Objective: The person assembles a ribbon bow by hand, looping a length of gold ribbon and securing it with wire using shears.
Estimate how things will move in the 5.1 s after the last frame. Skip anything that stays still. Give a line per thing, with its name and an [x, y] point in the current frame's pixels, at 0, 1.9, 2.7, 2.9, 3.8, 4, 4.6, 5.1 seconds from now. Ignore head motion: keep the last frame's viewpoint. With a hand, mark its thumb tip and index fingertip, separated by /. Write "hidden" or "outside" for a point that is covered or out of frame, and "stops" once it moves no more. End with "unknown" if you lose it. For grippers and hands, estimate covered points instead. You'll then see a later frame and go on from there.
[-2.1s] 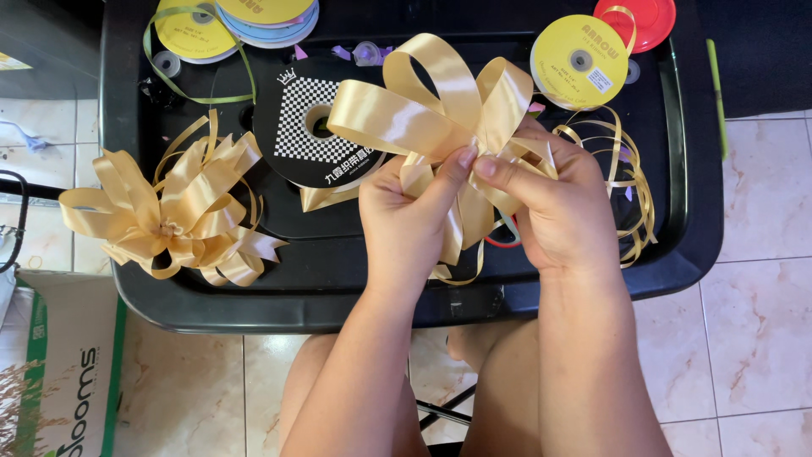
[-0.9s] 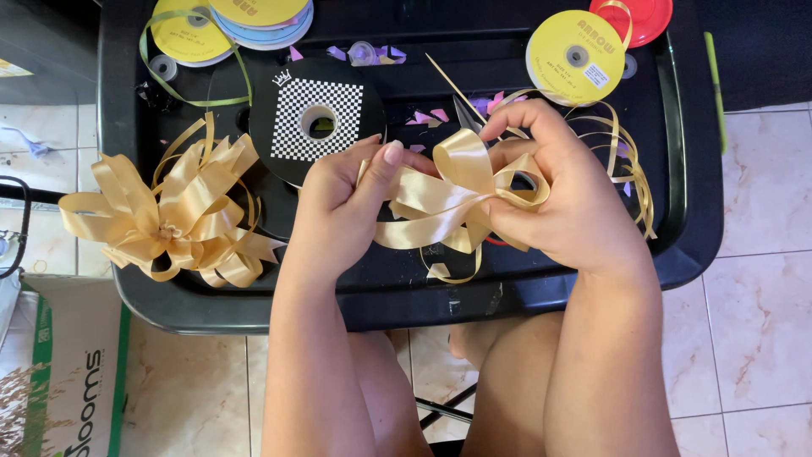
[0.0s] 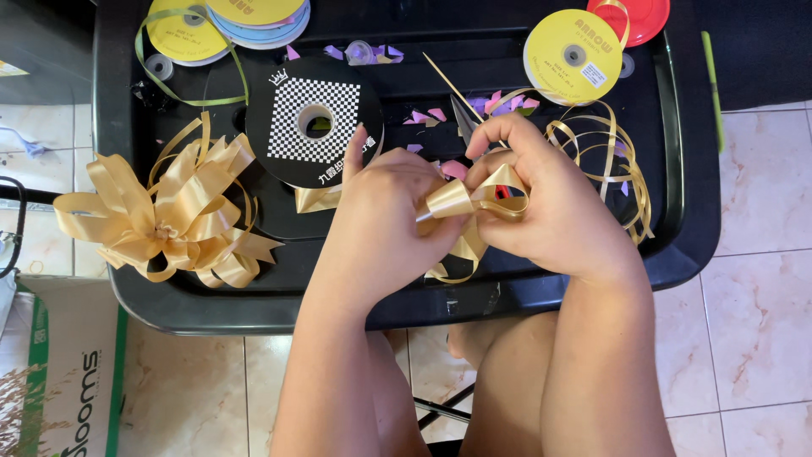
gold satin ribbon bow: [467, 203] [153, 421] [418, 224] [476, 236] [437, 221] [440, 222] [448, 234] [447, 229]
red-handled scissors: [497, 187] [289, 259] [451, 186] [445, 203] stops
left hand: [458, 214]/[431, 223] [22, 438]/[70, 434] [414, 238]/[415, 220] [454, 245]/[458, 238] [400, 227]/[393, 226] [408, 231]/[408, 226] [419, 225]/[410, 220] [411, 224]/[418, 211]
right hand: [482, 221]/[472, 163] [377, 241]/[358, 261] [485, 218]/[493, 207] [484, 225]/[495, 211] [491, 178]/[474, 193] [482, 181]/[456, 185] [459, 207]/[465, 206] [470, 189]/[479, 190]

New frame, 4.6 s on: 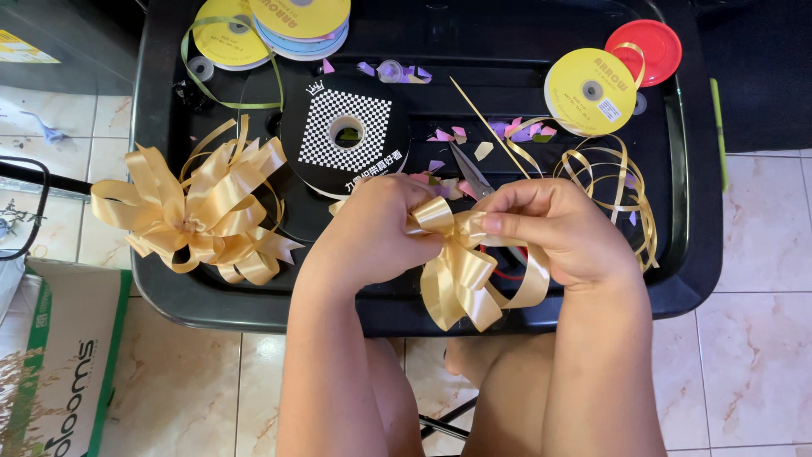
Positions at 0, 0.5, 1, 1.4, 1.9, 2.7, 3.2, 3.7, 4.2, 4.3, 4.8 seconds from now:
gold satin ribbon bow: [467, 251] [469, 246] [461, 238] [428, 215] [425, 211] [457, 195] [456, 207] [457, 195] [434, 164] [427, 164] [414, 138]
left hand: [441, 240]/[432, 235] [435, 238]/[442, 227] [438, 229]/[438, 219] [417, 219]/[413, 219] [408, 217]/[411, 216] [441, 204]/[429, 207] [437, 215]/[422, 215] [428, 198]/[410, 200] [407, 176]/[411, 169] [399, 170]/[410, 161] [383, 153]/[389, 151]
right hand: [479, 226]/[485, 226] [493, 210]/[501, 212] [475, 200]/[447, 206] [447, 238]/[448, 218] [466, 230]/[453, 213] [493, 171]/[493, 185] [486, 185]/[490, 188] [505, 170]/[497, 189] [460, 194]/[465, 225] [460, 206]/[451, 219] [514, 190]/[508, 206]

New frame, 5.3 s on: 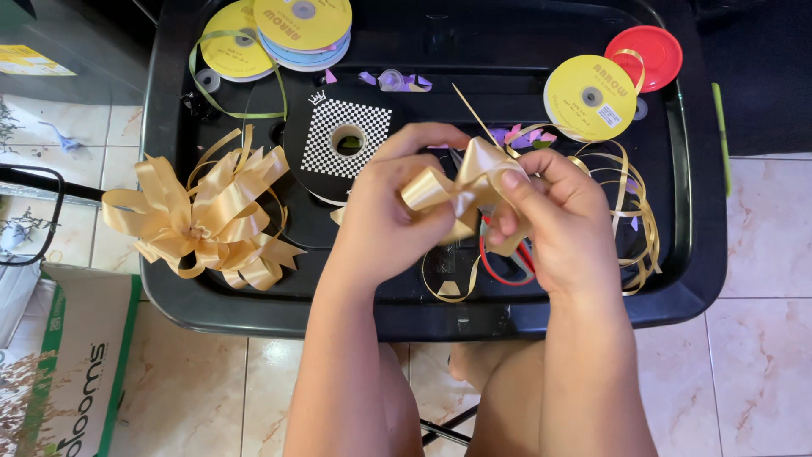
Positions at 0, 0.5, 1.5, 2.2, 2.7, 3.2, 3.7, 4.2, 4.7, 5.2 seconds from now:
gold satin ribbon bow: [467, 187] [465, 195] [451, 187] [416, 173] [424, 169] [424, 169] [456, 216] [458, 204] [410, 143] [376, 135]
left hand: [454, 196]/[445, 208] [458, 208]/[464, 192] [438, 207]/[439, 213] [414, 180]/[418, 139] [425, 174]/[418, 175] [432, 177]/[420, 181] [447, 227]/[441, 218] [440, 215]/[429, 215] [406, 157]/[398, 153] [376, 146]/[357, 138]
right hand: [501, 174]/[509, 187] [497, 194]/[507, 188] [466, 200]/[440, 231] [443, 220]/[434, 186] [443, 219]/[442, 175] [438, 220]/[443, 172] [488, 187]/[486, 151] [488, 200]/[498, 162] [436, 221]/[440, 214] [462, 259]/[460, 240]

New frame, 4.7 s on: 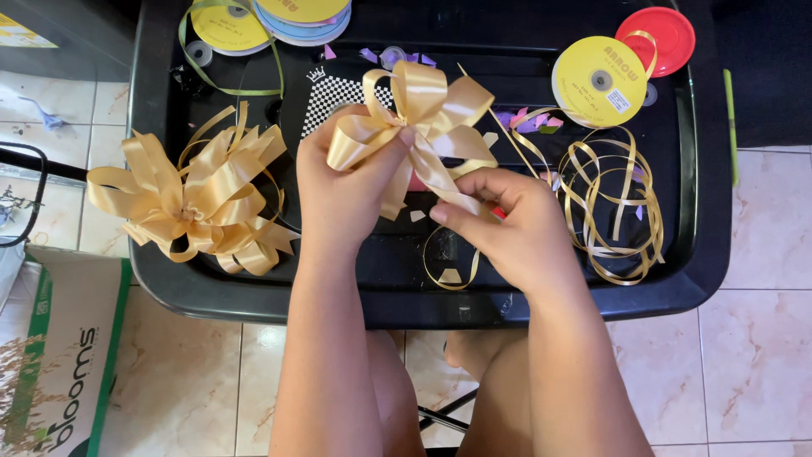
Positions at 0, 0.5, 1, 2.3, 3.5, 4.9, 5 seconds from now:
gold satin ribbon bow: [412, 124] [377, 116] [373, 119] [468, 140] [347, 104] [454, 136] [457, 136]
left hand: [408, 138]/[400, 134] [378, 127]/[358, 117] [382, 129]/[355, 117] [460, 157]/[467, 151] [356, 119]/[334, 152] [448, 158]/[433, 169] [446, 161]/[434, 170]
right hand: [438, 206]/[442, 200] [462, 246]/[461, 228] [446, 220]/[440, 213] [471, 167]/[477, 173] [475, 196]/[469, 201] [467, 167]/[474, 170] [466, 166]/[474, 170]

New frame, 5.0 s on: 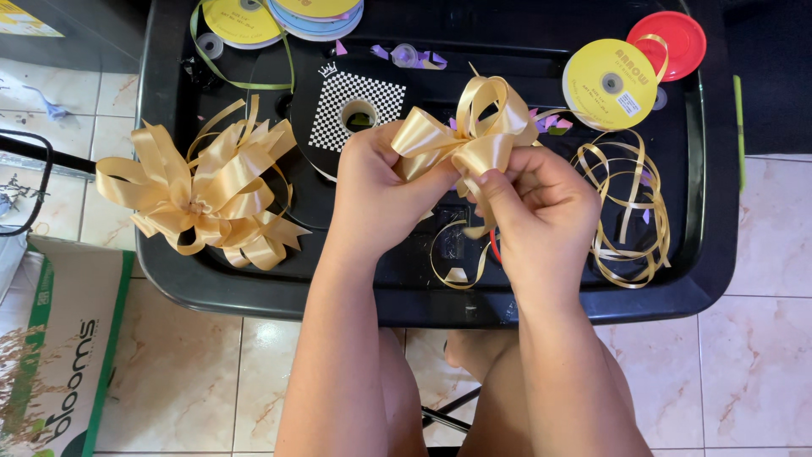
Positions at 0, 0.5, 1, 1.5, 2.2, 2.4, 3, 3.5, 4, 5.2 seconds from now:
gold satin ribbon bow: [469, 137] [458, 157] [459, 149] [400, 105] [464, 133] [470, 142] [469, 147] [466, 150] [463, 158] [480, 229]
left hand: [459, 162]/[446, 170] [456, 185]/[452, 176] [449, 175]/[442, 169] [396, 123]/[389, 127] [457, 154]/[437, 165] [464, 161]/[453, 160] [466, 165]/[442, 170] [458, 169]/[447, 168] [459, 185]/[449, 183] [453, 235]/[452, 226]
right hand: [477, 168]/[485, 172] [468, 181]/[490, 185] [485, 181]/[499, 179] [504, 189]/[500, 188] [487, 167]/[520, 147] [494, 163]/[508, 145] [478, 170]/[489, 176] [476, 174]/[496, 191] [473, 179]/[483, 186] [585, 159]/[558, 159]

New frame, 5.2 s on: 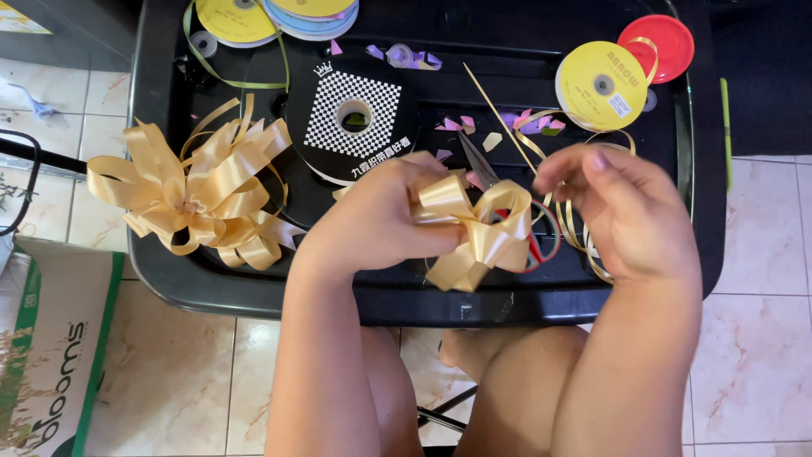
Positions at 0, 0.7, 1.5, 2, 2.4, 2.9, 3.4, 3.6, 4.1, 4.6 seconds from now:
gold satin ribbon bow: [477, 228] [474, 243] [468, 265] [463, 252] [456, 250] [475, 211] [509, 163] [504, 165] [521, 138] [517, 146]
left hand: [451, 234]/[449, 226] [462, 252]/[448, 242] [460, 264]/[449, 249] [464, 246]/[455, 228] [464, 238]/[451, 216] [434, 182]/[439, 161] [400, 107]/[442, 151] [424, 116]/[437, 138] [431, 123]/[434, 147] [452, 119]/[459, 149]
right hand: [580, 160]/[553, 160] [491, 208]/[492, 209] [468, 276]/[449, 242] [447, 252]/[446, 221] [454, 238]/[463, 226] [490, 211]/[483, 194] [521, 172]/[517, 149] [516, 173]/[514, 151] [542, 146]/[548, 137] [523, 151]/[528, 143]

